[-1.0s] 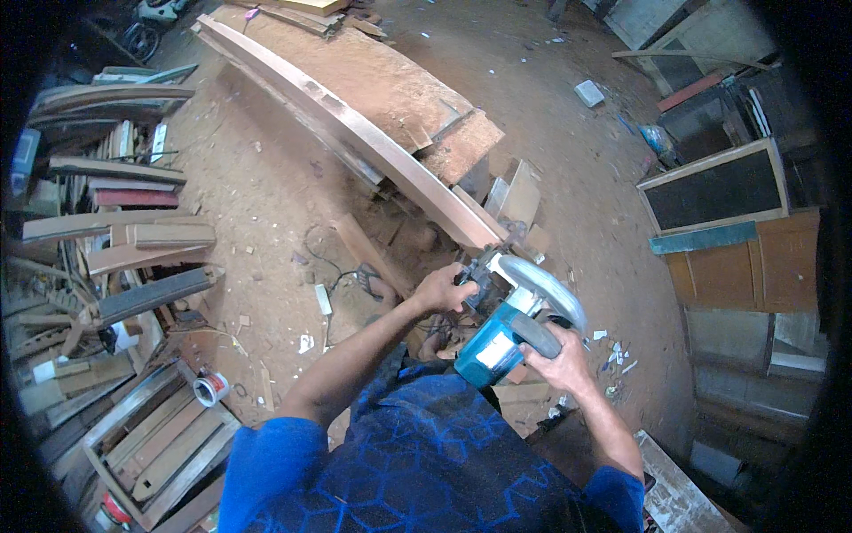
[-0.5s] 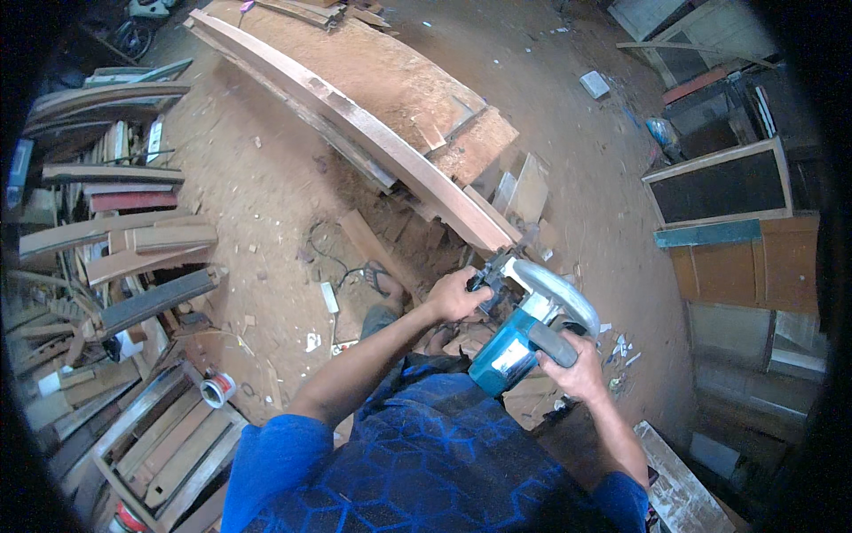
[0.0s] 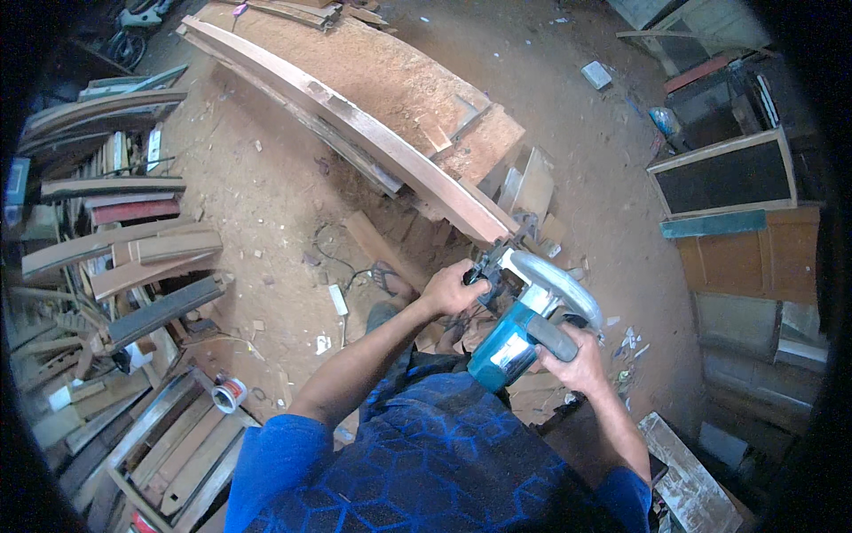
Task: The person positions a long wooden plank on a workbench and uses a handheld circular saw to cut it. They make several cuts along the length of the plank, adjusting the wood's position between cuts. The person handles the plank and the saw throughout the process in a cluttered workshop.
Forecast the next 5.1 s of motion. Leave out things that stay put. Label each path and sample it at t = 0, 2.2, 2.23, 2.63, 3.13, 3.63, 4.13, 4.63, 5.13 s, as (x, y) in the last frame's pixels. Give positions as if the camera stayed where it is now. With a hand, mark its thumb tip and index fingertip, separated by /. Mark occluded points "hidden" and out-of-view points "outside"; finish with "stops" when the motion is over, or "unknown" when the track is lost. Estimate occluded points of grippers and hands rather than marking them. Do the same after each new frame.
teal circular saw: (530, 317) (456, 249) (454, 250) (429, 228) (395, 198) (364, 170) (339, 146) (325, 131) (317, 123)
left hand: (485, 286)/(473, 280) (420, 228)/(414, 223) (418, 227)/(413, 220) (393, 207)/(390, 207) (363, 180)/(360, 183) (338, 158)/(337, 162) (319, 139)/(321, 145) (309, 128)/(311, 134) (304, 125)/(303, 130)
right hand: (538, 352)/(550, 342) (453, 283)/(474, 273) (452, 283)/(473, 273) (426, 257)/(445, 248) (383, 220)/(404, 212) (343, 181)/(361, 174) (316, 152)/(331, 146) (305, 136)/(318, 131) (292, 124)/(306, 119)

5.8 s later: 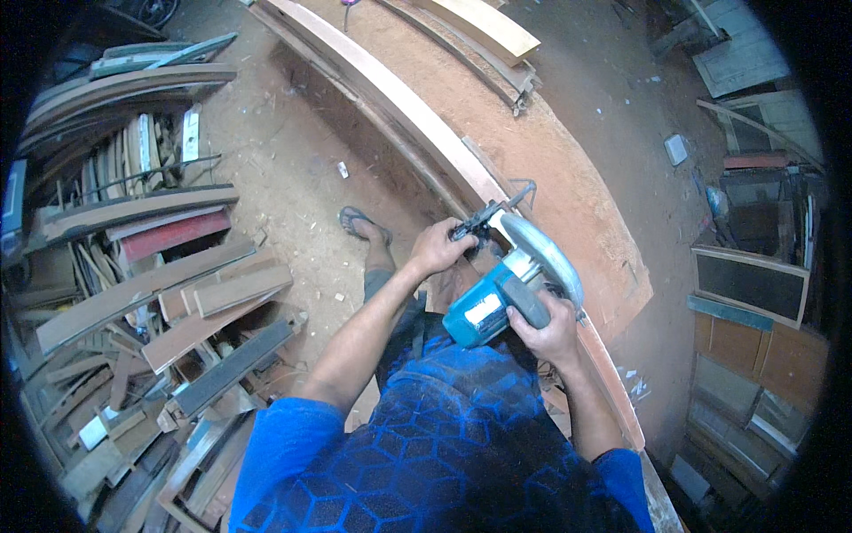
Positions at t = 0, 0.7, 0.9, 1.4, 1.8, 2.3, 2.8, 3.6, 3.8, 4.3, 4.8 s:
teal circular saw: (514, 277) (485, 236) (479, 226) (457, 193) (437, 172) (418, 149) (411, 143) (384, 115) (373, 105) (349, 86) (331, 74)
left hand: (474, 241)/(463, 234) (448, 206)/(440, 202) (443, 197)/(435, 194) (423, 169)/(417, 169) (407, 150)/(401, 150) (391, 133)/(388, 135) (388, 128)/(383, 133) (366, 109)/(366, 114) (356, 99)/(357, 105) (337, 83)/(336, 89) (321, 74)/(322, 81)
right hand: (512, 311)/(522, 299) (483, 264)/(494, 254) (476, 252)/(487, 243) (452, 213)/(463, 207) (430, 186)/(442, 181) (408, 159)/(420, 154) (406, 158)/(421, 154) (366, 122)/(382, 120) (355, 111)/(372, 109) (332, 94)/(348, 91) (305, 76)/(322, 72)

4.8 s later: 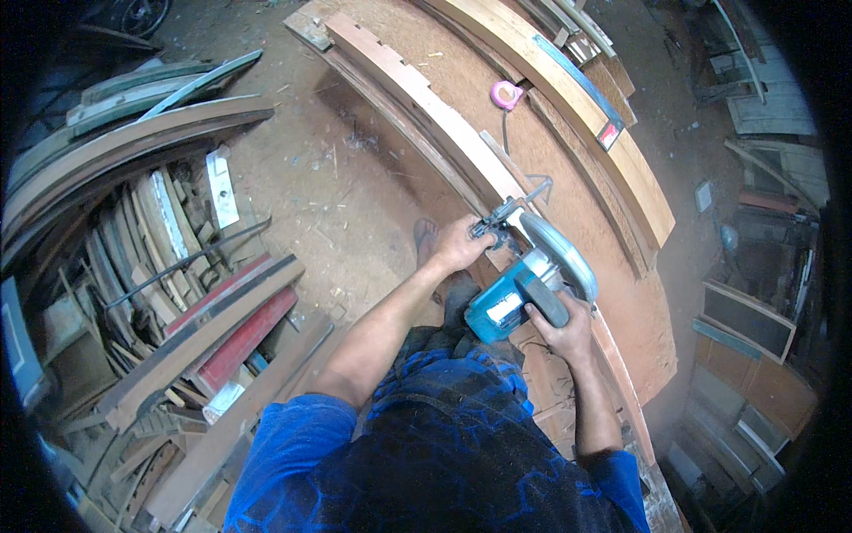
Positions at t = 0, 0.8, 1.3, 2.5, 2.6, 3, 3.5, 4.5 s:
teal circular saw: (530, 274) (497, 236) (474, 205) (419, 137) (410, 128) (396, 112) (376, 95) (349, 73)
left hand: (493, 239)/(482, 233) (457, 206)/(449, 202) (435, 179)/(427, 178) (390, 124)/(386, 124) (383, 117)/(379, 117) (370, 102)/(367, 109) (353, 88)/(352, 96) (334, 70)/(335, 74)
right hand: (531, 310)/(543, 300) (492, 271)/(506, 262) (463, 230)/(482, 223) (400, 148)/(422, 147) (391, 139)/(411, 137) (373, 122)/(398, 121) (352, 102)/(376, 101) (326, 73)/(347, 73)

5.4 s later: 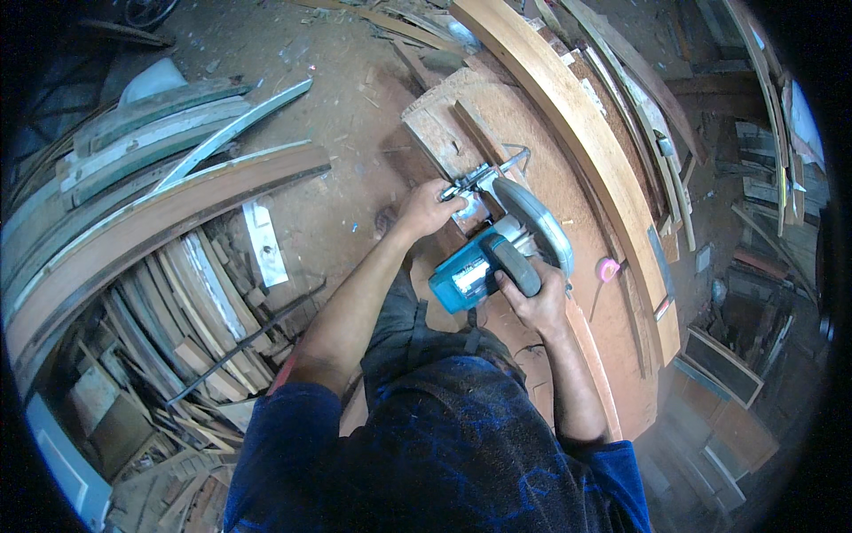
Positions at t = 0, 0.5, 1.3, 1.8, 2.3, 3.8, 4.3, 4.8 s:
teal circular saw: (499, 243) (494, 234) (458, 176) (404, 204) (497, 417) (592, 508) (597, 509) (608, 509)
long notched wooden plank: (582, 330) (582, 330) (582, 330) (582, 330) (582, 330) (582, 330) (582, 330) (600, 382)
left hand: (463, 201)/(453, 200) (458, 193)/(448, 192) (422, 141)/(418, 146) (380, 114)/(351, 93) (481, 456)/(419, 435) (425, 444)/(422, 438) (550, 457)/(546, 457) (619, 443)/(612, 432)
right hand: (502, 276)/(514, 272) (495, 266)/(508, 261) (447, 201)/(466, 192) (452, 232)/(445, 230) (507, 415)/(508, 388) (585, 518)/(589, 510) (588, 518)/(592, 513) (602, 520)/(604, 517)

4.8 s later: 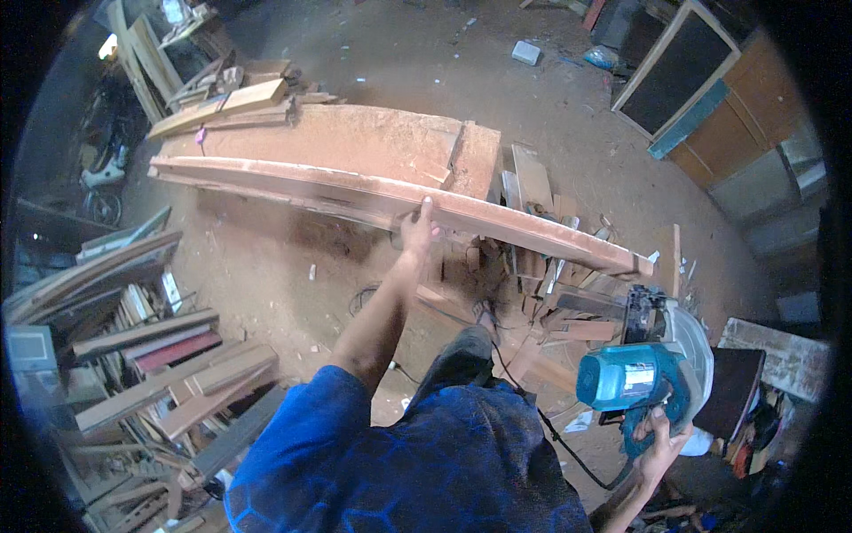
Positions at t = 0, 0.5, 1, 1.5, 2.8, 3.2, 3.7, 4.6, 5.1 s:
teal circular saw: (650, 366) (708, 317) (708, 314) (658, 349) (538, 384) (490, 252) (409, 183) (382, 187) (386, 186)
long notched wooden plank: (406, 200) (424, 206) (481, 218) (486, 225) (326, 186) stops
left hand: (422, 197)/(424, 207) (404, 219)/(419, 220) (496, 313)/(497, 315) (577, 256)/(573, 262) (438, 433)/(449, 435) (357, 392)/(366, 391) outside (375, 392)/(383, 387) (404, 180)/(396, 191)
right hand: (658, 409)/(670, 399) (731, 355)/(735, 343) (716, 337)/(717, 324) (661, 368)/(658, 359) (554, 397)/(546, 378) (519, 272)/(507, 243) (432, 183)/(426, 173) (390, 206)/(380, 193) (468, 173)/(466, 191)

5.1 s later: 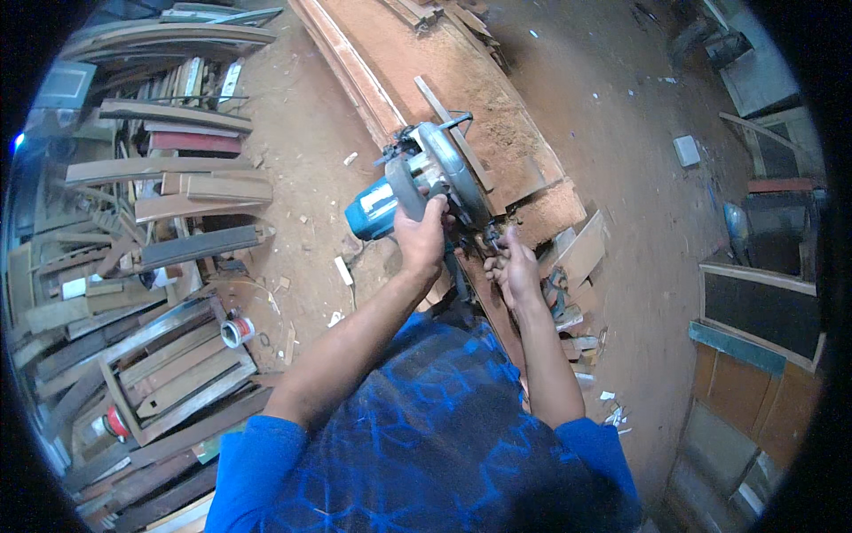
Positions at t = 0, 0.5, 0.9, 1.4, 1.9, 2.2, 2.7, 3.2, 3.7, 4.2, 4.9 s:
teal circular saw: (423, 184) (421, 184) (423, 183) (422, 181) (420, 184) (418, 182) (419, 181) (413, 181) (454, 384) (497, 488) (546, 477)
left hand: (441, 194)/(431, 193) (436, 189)/(431, 195) (432, 187)/(427, 195) (437, 195)/(432, 201) (438, 201)/(431, 207) (447, 201)/(438, 204) (454, 202)/(442, 205) (390, 239)/(403, 236) (378, 307)/(392, 296) (490, 440)/(492, 428) (535, 435)/(533, 420)
right hand: (508, 232)/(492, 244) (486, 238)/(494, 245) (481, 236)/(491, 241) (481, 205)/(471, 215) (488, 234)/(480, 256) (491, 229)/(485, 247) (500, 225)/(493, 241) (408, 205)/(421, 190) (458, 422)/(470, 391) (482, 523)/(497, 510) (536, 512)/(547, 500)

